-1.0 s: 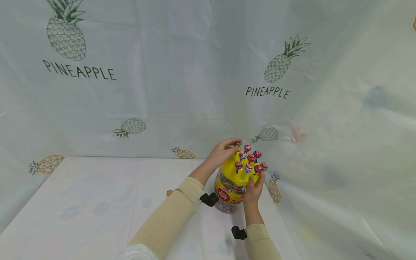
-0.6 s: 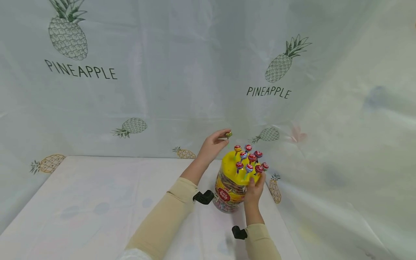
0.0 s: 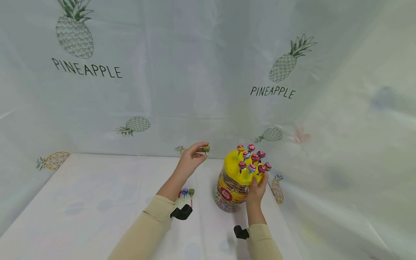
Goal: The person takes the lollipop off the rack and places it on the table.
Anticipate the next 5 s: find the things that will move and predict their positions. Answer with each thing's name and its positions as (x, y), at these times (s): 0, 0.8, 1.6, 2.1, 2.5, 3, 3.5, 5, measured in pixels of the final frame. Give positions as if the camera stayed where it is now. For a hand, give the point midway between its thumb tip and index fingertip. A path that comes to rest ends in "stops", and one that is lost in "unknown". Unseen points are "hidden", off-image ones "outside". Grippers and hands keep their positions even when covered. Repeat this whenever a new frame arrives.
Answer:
green lollipop: (206, 149) (176, 179) (164, 190) (165, 192) stops
left hand: (209, 150) (177, 182) (165, 193) (165, 195) (165, 195) (166, 195) (166, 195) (173, 174)

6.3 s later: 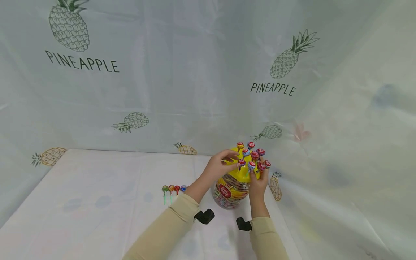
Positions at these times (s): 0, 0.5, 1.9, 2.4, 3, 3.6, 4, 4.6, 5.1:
purple lollipop: (242, 163) (242, 163) (191, 169) (164, 179) (159, 186) (159, 189) stops
left hand: (241, 160) (245, 163) (193, 172) (166, 181) (160, 187) (160, 192) stops

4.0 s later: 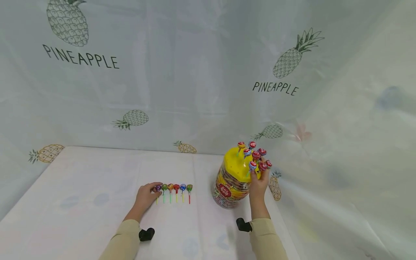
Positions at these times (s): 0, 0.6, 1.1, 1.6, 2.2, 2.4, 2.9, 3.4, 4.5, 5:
blue lollipop: (247, 153) (247, 153) (247, 153) (247, 153) (247, 153) (247, 153) (247, 153) (248, 154) (243, 150) (216, 159)
left hand: (160, 191) (159, 190) (159, 191) (162, 184) (203, 165) (216, 162) (241, 157) (254, 156) (250, 156) (221, 161)

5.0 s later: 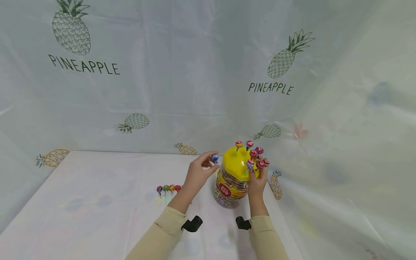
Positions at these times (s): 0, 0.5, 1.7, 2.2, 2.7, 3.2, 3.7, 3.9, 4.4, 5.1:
blue lollipop: (214, 159) (189, 166) (150, 183) (151, 189) stops
left hand: (219, 160) (192, 167) (151, 184) (152, 191) (152, 192) (153, 193) (154, 192) (153, 193) (151, 193) (176, 168)

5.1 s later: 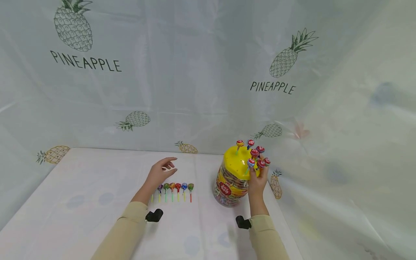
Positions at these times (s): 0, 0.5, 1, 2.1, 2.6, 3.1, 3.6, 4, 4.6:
orange lollipop: (240, 144) (240, 144) (240, 144) (241, 145) (241, 143) (227, 148) (211, 165) (202, 181) (191, 196)
left hand: (176, 166) (212, 154) (237, 152) (245, 150) (245, 148) (230, 152) (214, 169) (205, 184) (193, 200)

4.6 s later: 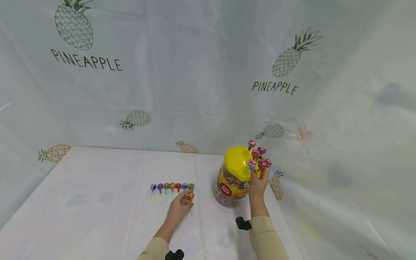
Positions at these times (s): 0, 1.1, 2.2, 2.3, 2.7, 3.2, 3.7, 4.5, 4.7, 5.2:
orange lollipop: (191, 196) (191, 205) (192, 206) (193, 206) (193, 206) (192, 205) (191, 205) hidden hidden hidden
left hand: (193, 201) (193, 210) (194, 210) (194, 209) (194, 209) (193, 208) (192, 207) (225, 173) (235, 168) (249, 156)

